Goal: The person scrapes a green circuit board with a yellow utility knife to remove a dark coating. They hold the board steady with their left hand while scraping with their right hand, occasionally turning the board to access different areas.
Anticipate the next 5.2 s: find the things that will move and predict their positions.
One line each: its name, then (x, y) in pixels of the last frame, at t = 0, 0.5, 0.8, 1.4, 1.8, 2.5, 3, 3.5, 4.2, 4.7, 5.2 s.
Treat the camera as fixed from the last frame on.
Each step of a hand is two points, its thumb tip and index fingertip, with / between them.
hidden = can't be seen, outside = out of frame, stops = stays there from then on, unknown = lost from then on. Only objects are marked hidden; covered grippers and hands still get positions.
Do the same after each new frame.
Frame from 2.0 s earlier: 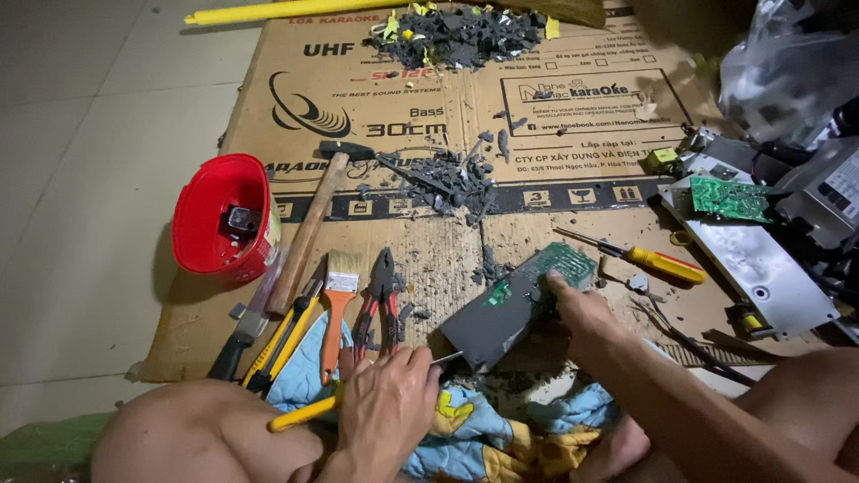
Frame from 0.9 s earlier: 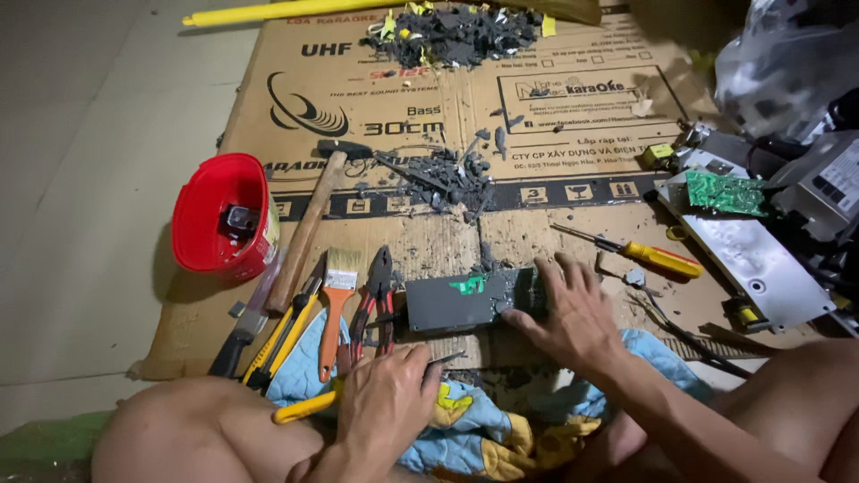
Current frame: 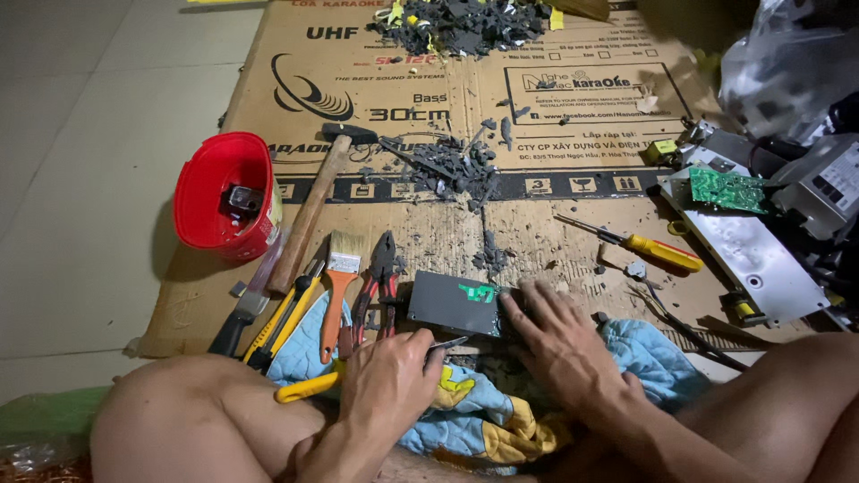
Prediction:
yellow-handled utility knife: (369, 370) (369, 372) (370, 374) (425, 382) (428, 395) (441, 380) (501, 443) (512, 435) (490, 436) (485, 438) (492, 430)
left hand: (440, 350)/(426, 352) (438, 353)/(428, 345) (442, 355)/(424, 360) (491, 352)/(479, 361) (495, 356)/(481, 361) (502, 367)/(494, 375) (533, 362)/(527, 403) (533, 358)/(541, 402) (532, 365)/(531, 410) (524, 366)/(530, 388) (528, 358)/(534, 379)
right hand: (509, 351)/(504, 292) (507, 348)/(520, 295) (512, 347)/(522, 301) (536, 355)/(557, 304) (530, 354)/(566, 309) (535, 355)/(568, 312) stops

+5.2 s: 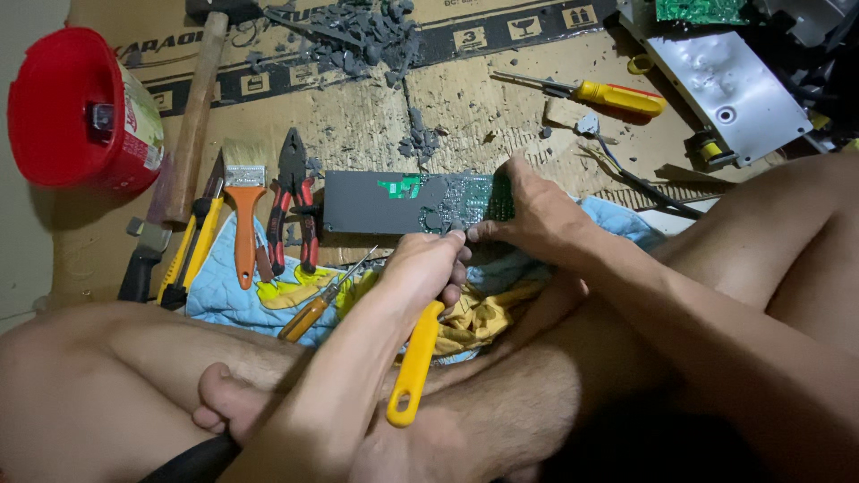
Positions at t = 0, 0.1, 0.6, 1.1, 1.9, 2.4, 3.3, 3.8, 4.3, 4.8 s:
yellow-handled utility knife: (428, 319) (428, 320) (426, 320) (430, 310) (288, 184) (380, 289) (410, 333) (412, 340) (422, 338) (420, 340)
left hand: (459, 240)/(470, 261) (458, 239)/(470, 261) (464, 237)/(470, 273) (460, 225)/(465, 257) (294, 71)/(318, 100) (400, 189)/(413, 219) (438, 250)/(445, 286) (434, 252)/(443, 287) (440, 258)/(447, 289) (442, 262)/(447, 291)
right hand: (467, 232)/(501, 185) (467, 232)/(501, 185) (470, 234)/(501, 185) (470, 230)/(501, 183) (464, 207)/(496, 186) (458, 216)/(504, 188) (463, 220)/(503, 185) (464, 220)/(512, 155) (462, 215)/(507, 185) (458, 216)/(505, 188)

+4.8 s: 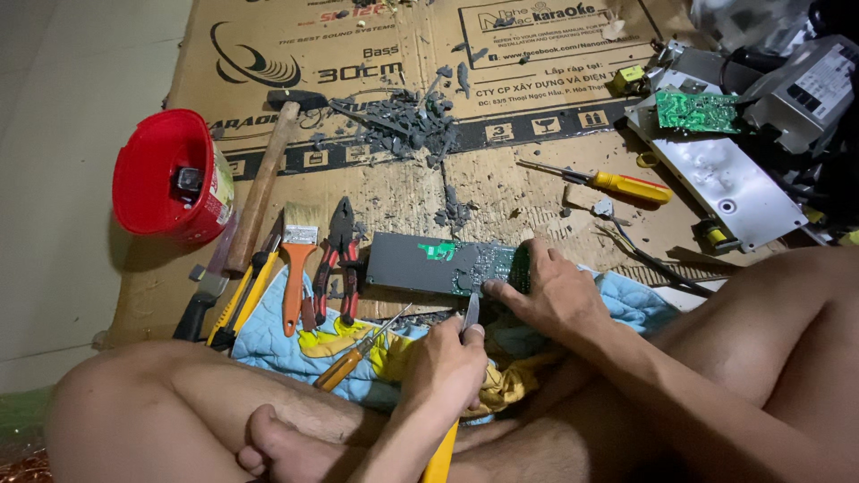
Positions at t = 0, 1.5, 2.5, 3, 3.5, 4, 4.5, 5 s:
yellow-handled utility knife: (451, 398) (469, 403) (462, 388) (452, 373) (455, 373) (464, 376) (464, 388) (433, 411)
left hand: (474, 325)/(477, 353) (495, 332)/(496, 370) (481, 317)/(498, 342) (479, 311)/(491, 329) (480, 307)/(492, 329) (490, 307)/(497, 339) (486, 305)/(504, 343) (451, 342)/(455, 375)
right hand: (488, 284)/(530, 261) (510, 285)/(527, 260) (496, 296)/(524, 265) (495, 297)/(525, 263) (495, 298)/(525, 264) (501, 296)/(524, 264) (499, 297)/(525, 266) (490, 273)/(529, 264)

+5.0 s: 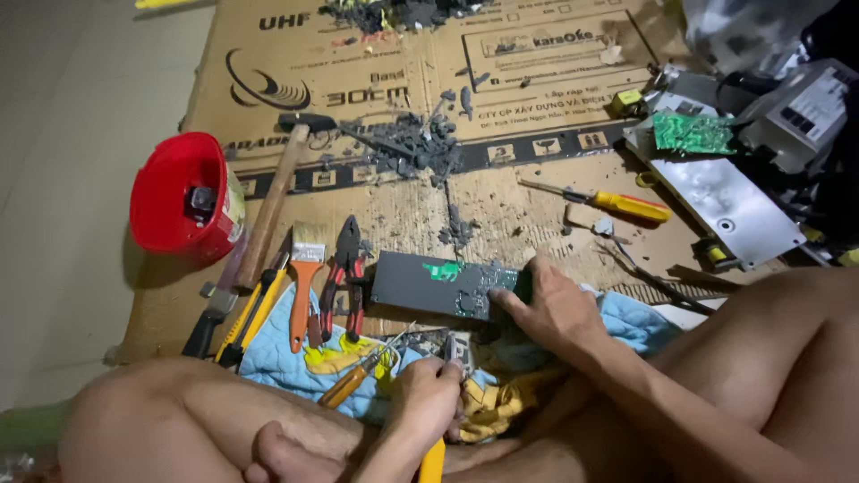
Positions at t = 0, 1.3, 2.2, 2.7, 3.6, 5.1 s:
green circuit board with dark coating: (458, 288) (463, 288) (471, 273) (478, 271) (475, 297) (478, 294)
yellow-handled utility knife: (438, 429) (366, 391) (361, 391) (374, 405) (352, 364) (367, 349)
left hand: (456, 360)/(460, 393) (378, 318)/(390, 338) (371, 322)/(382, 340) (398, 333)/(403, 347) (409, 324)/(408, 348) (417, 326)/(420, 352)
right hand: (494, 292)/(532, 283) (452, 258)/(429, 301) (487, 249)/(483, 255) (488, 279)/(512, 254) (453, 317)/(494, 273) (451, 319)/(497, 278)

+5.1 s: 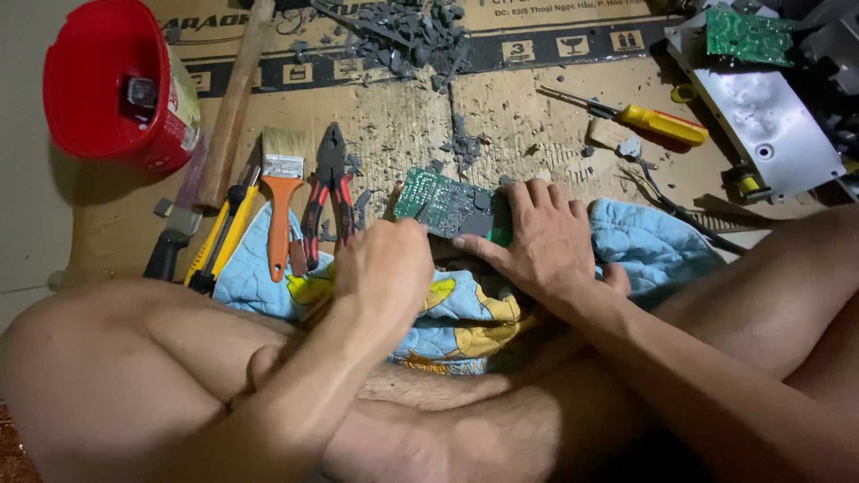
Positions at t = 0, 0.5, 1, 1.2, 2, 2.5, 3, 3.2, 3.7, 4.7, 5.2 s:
yellow-handled utility knife: (362, 275) (369, 277) (364, 253) (363, 251) (392, 273) (377, 260) (375, 266) (385, 262) (381, 273) (376, 287) (381, 289)
left hand: (421, 251)/(421, 278) (424, 255)/(422, 276) (430, 229)/(419, 256) (419, 231)/(411, 247) (435, 214)/(419, 232) (423, 235)/(415, 253) (411, 238)/(416, 254) (425, 240)/(422, 255) (440, 241)/(425, 262) (435, 267)/(424, 296) (449, 252)/(437, 284)
right hand: (456, 242)/(507, 198) (457, 240)/(508, 194) (457, 242)/(505, 194) (456, 240)/(505, 197) (455, 243)/(507, 199) (456, 240)/(506, 196) (455, 242)/(505, 197) (456, 238)/(506, 196) (456, 243)/(506, 197) (455, 243)/(506, 196) (470, 222)/(506, 196)

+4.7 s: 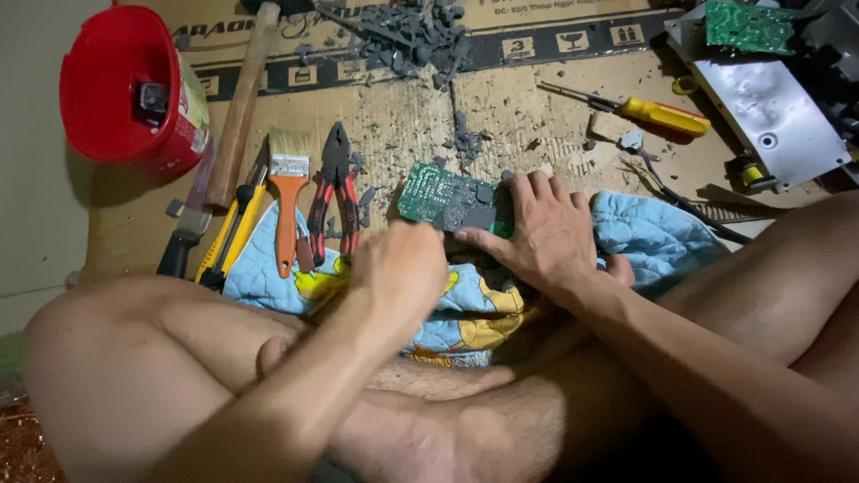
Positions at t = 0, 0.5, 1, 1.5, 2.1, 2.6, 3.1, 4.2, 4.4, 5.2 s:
yellow-handled utility knife: (381, 279) (387, 281) (372, 276) (371, 282) (395, 284) (391, 269) (386, 264) (400, 253) (396, 247) (403, 275)
left hand: (439, 259)/(428, 288) (452, 244)/(441, 276) (437, 236)/(424, 269) (433, 242)/(418, 272) (455, 254)/(441, 272) (447, 250)/(436, 247) (437, 242)/(437, 247) (454, 228)/(451, 253) (456, 232)/(445, 252) (451, 264)/(451, 283)
right hand: (459, 236)/(509, 190) (473, 216)/(508, 190) (474, 240)/(479, 213) (468, 242)/(486, 209) (481, 245)/(524, 192) stops

